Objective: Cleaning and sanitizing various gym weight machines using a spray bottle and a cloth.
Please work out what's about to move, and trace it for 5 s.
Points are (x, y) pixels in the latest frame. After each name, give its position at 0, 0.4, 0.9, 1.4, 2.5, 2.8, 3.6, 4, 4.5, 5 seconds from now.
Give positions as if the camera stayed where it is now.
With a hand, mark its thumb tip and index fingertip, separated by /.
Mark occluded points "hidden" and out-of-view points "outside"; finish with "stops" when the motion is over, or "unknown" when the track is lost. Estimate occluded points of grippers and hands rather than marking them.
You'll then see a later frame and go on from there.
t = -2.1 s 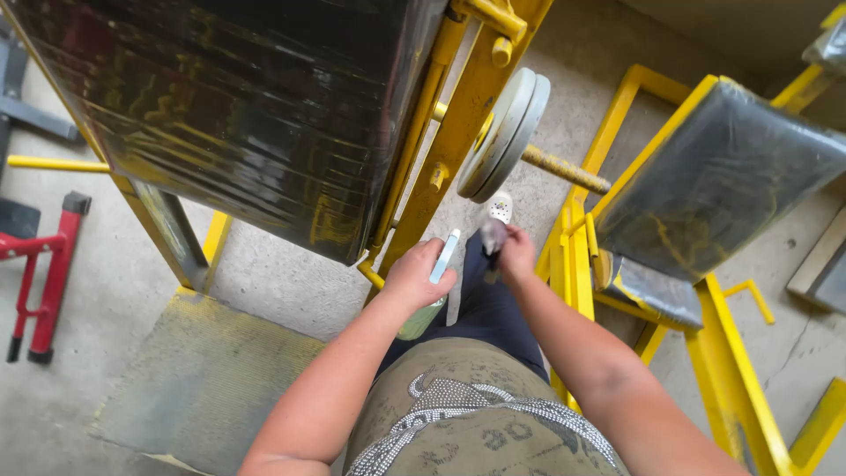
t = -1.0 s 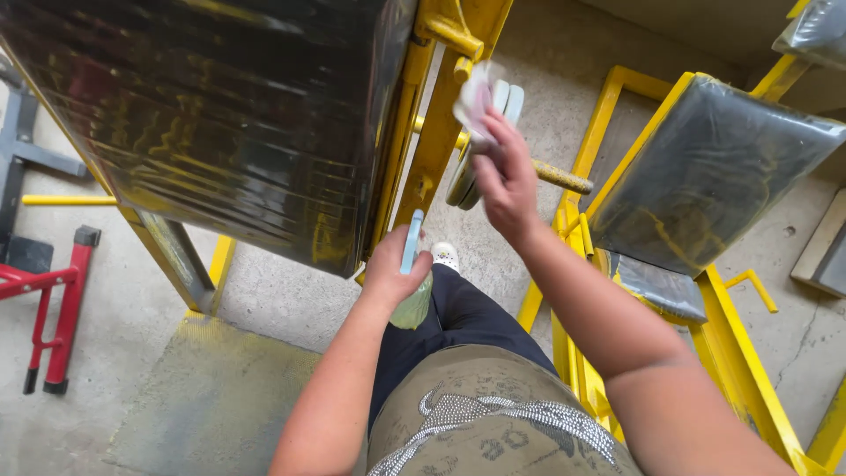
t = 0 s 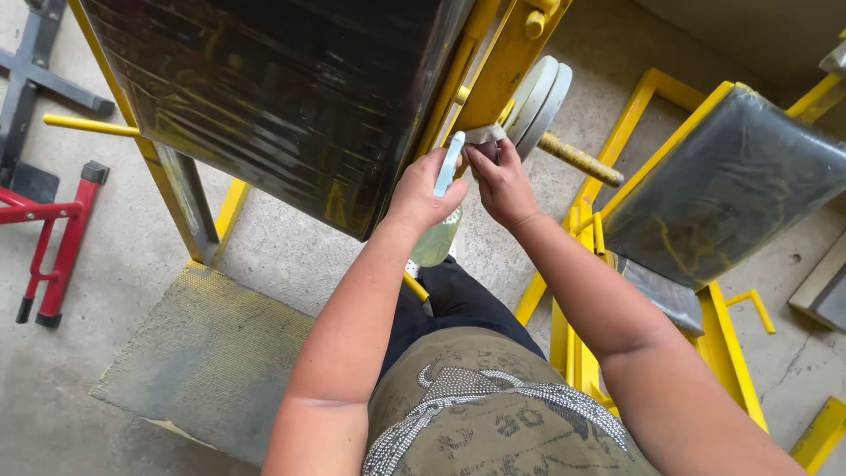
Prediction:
green spray bottle with light blue trigger: (439, 216) (439, 231) (410, 233) (378, 244) (238, 163) (229, 151) (275, 161) (213, 180) (188, 222) (190, 237)
grayish-brown cleaning cloth: (484, 140) (505, 102) (500, 86) (457, 133) (369, 146) (353, 82) (364, 97) (345, 105) (303, 190) (307, 203)
left hand: (461, 181)/(454, 161) (461, 198)/(451, 182) (431, 202)/(424, 184) (399, 212)/(395, 195) (274, 150)/(288, 137) (261, 136)/(280, 124) (316, 133)/(319, 135) (253, 166)/(266, 156) (231, 216)/(245, 204) (233, 233)/(246, 224)
right hand: (482, 169)/(466, 152) (496, 148)/(489, 101) (497, 132)/(479, 89) (465, 173)/(451, 134) (337, 158)/(348, 136) (346, 96)/(367, 87) (357, 112)/(374, 108) (339, 126)/(355, 120) (295, 209)/(305, 197) (287, 211)/(302, 202)

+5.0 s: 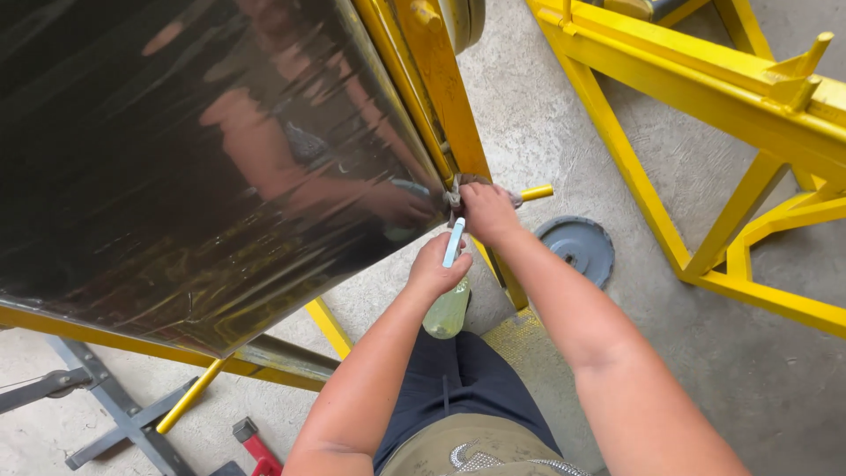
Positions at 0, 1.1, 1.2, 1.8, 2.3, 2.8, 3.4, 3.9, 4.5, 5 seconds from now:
green spray bottle with light blue trigger: (448, 291) (364, 260) (354, 242) (389, 164) (393, 26) (379, 8) (374, 13) (351, 59) (247, 114) (242, 130)
grayish-brown cleaning cloth: (468, 193) (371, 98) (298, 1) (483, 155) outside outside outside outside outside outside
left hand: (466, 256)/(460, 246) (383, 228)/(377, 212) (371, 208)/(363, 190) (399, 121)/(388, 114) outside outside outside outside (238, 16)/(230, 44) (243, 37)/(239, 65)
right hand: (464, 214)/(463, 197) (387, 103)/(396, 64) (321, 4)/outside (483, 159)/(477, 153) outside outside outside outside (242, 34)/outside outside

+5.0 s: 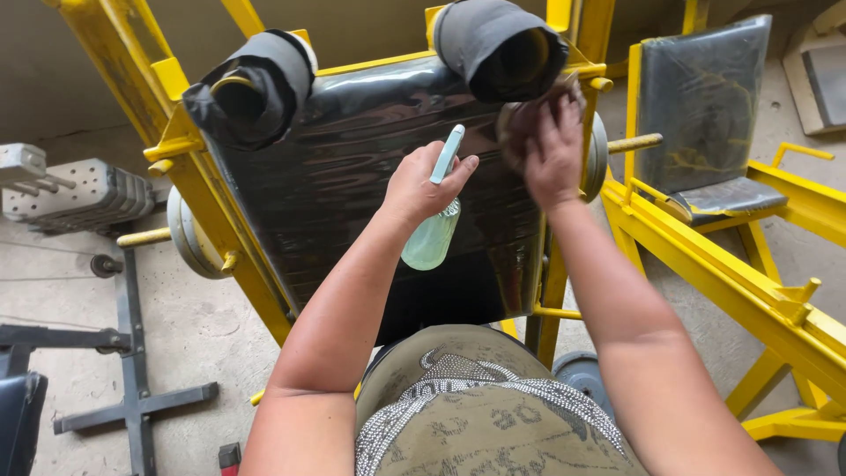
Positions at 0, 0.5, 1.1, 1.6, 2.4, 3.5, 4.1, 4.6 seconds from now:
green spray bottle with light blue trigger: (432, 214) (462, 222) (402, 248) (365, 247) (370, 262) (251, 264) (329, 218) (329, 225)
grayish-brown cleaning cloth: (539, 116) (530, 16) (468, 181) (472, 188) (354, 166) (222, 125) (437, 151) (386, 76)
left hand: (474, 160)/(452, 172) (503, 167)/(477, 178) (427, 192)/(411, 201) (396, 197)/(378, 200) (390, 207)/(369, 218) (262, 214)/(251, 214) (360, 156)/(343, 168) (354, 157)/(341, 161)
right hand: (528, 142)/(537, 107) (495, 68)/(523, 19) (446, 218)/(446, 182) (469, 218)/(457, 191) (359, 211)/(340, 178) (250, 167)/(213, 134) (428, 177)/(432, 144) (338, 117)/(335, 76)

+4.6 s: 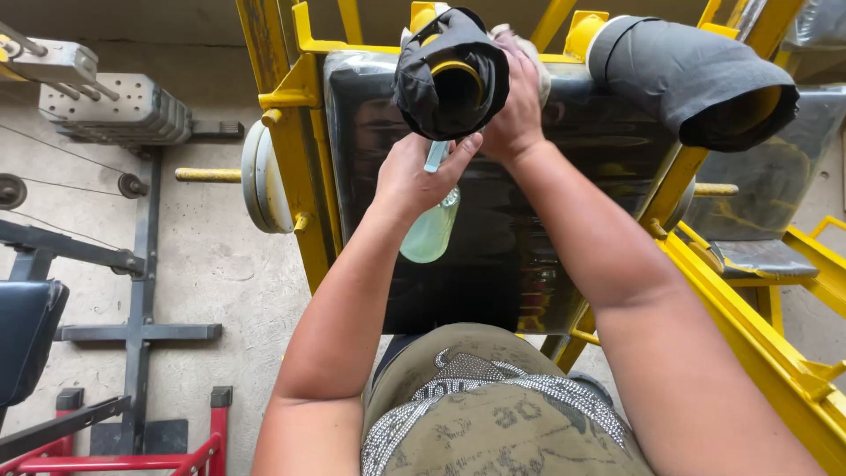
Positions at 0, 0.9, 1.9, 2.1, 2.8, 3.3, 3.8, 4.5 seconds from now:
green spray bottle with light blue trigger: (430, 208) (469, 225) (466, 239) (434, 238) (319, 242) (310, 254) (319, 246) (309, 248)
grayish-brown cleaning cloth: (521, 63) (536, 74) (503, 100) (452, 86) (391, 213) (375, 100) (383, 186) (377, 204)
left hand: (478, 143)/(454, 144) (507, 167)/(478, 178) (494, 179)/(470, 191) (462, 179)/(439, 190) (346, 192)/(330, 195) (338, 205)/(324, 207) (349, 190)/(334, 193) (334, 197)/(322, 201)
right hand: (456, 96)/(467, 54) (465, 106)/(493, 56) (479, 137)/(483, 88) (439, 144)/(426, 100) (371, 251)/(362, 238) (343, 146)/(343, 138) (365, 231)/(347, 200) (359, 245)/(354, 228)

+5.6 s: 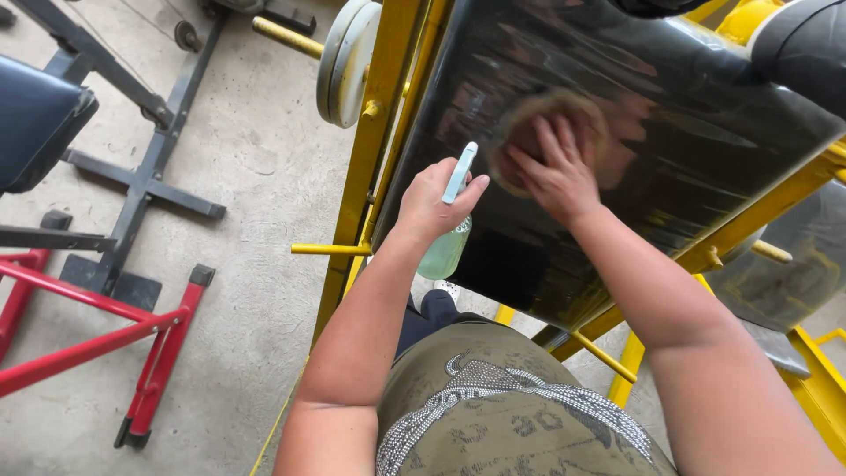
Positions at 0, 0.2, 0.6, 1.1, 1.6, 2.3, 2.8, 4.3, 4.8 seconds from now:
green spray bottle with light blue trigger: (448, 227) (429, 235) (454, 202) (468, 208) (408, 218) (339, 236) (268, 236) (378, 284) (331, 293)
grayish-brown cleaning cloth: (553, 141) (442, 83) (549, 194) (558, 132) (465, 160) (381, 49) (332, 187) (443, 227) (361, 224)
left hand: (484, 180)/(463, 183) (459, 186)/(440, 191) (485, 151)/(461, 160) (521, 170)/(472, 173) (433, 172)/(413, 176) (360, 195)/(347, 200) (295, 204)/(285, 203) (401, 253)/(386, 257) (347, 260)/(336, 266)
right hand: (522, 175)/(512, 151) (423, 134)/(408, 108) (545, 224)/(524, 203) (519, 165)/(537, 122) (455, 202)/(432, 180) (368, 90)/(353, 57) (327, 215)/(316, 199) (423, 257)/(414, 234) (362, 256)/(346, 237)

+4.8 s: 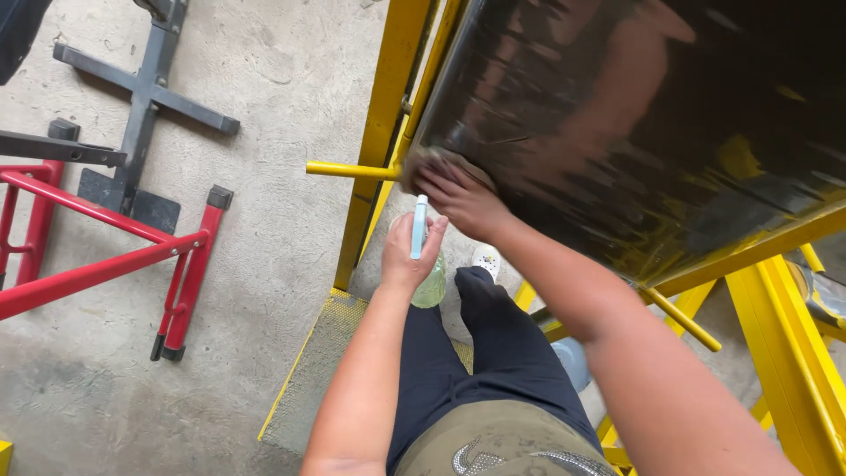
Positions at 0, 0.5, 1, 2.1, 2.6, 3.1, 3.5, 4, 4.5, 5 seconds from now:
green spray bottle with light blue trigger: (424, 260) (433, 247) (428, 241) (411, 226) (476, 284) (455, 277) (470, 271) (473, 247) (547, 254) (549, 247)
grayish-brown cleaning cloth: (444, 173) (484, 143) (613, 172) (559, 214) (611, 271) (492, 240) (630, 221) (480, 183) (611, 240) (501, 156)
left hand: (444, 223)/(427, 228) (460, 211)/(442, 212) (463, 209)/(444, 208) (452, 206)/(437, 203) (521, 278)/(499, 264) (501, 277)/(477, 258) (517, 264)/(501, 248) (512, 231)/(497, 220) (598, 235)/(566, 231) (587, 218)/(564, 209)
right hand: (446, 212)/(426, 189) (479, 174)/(451, 152) (571, 186)/(593, 156) (535, 208)/(573, 212) (610, 260)/(637, 277) (470, 245)/(511, 247) (597, 214)/(652, 216) (458, 216)/(460, 189) (568, 240)/(620, 235) (478, 199)/(479, 163)

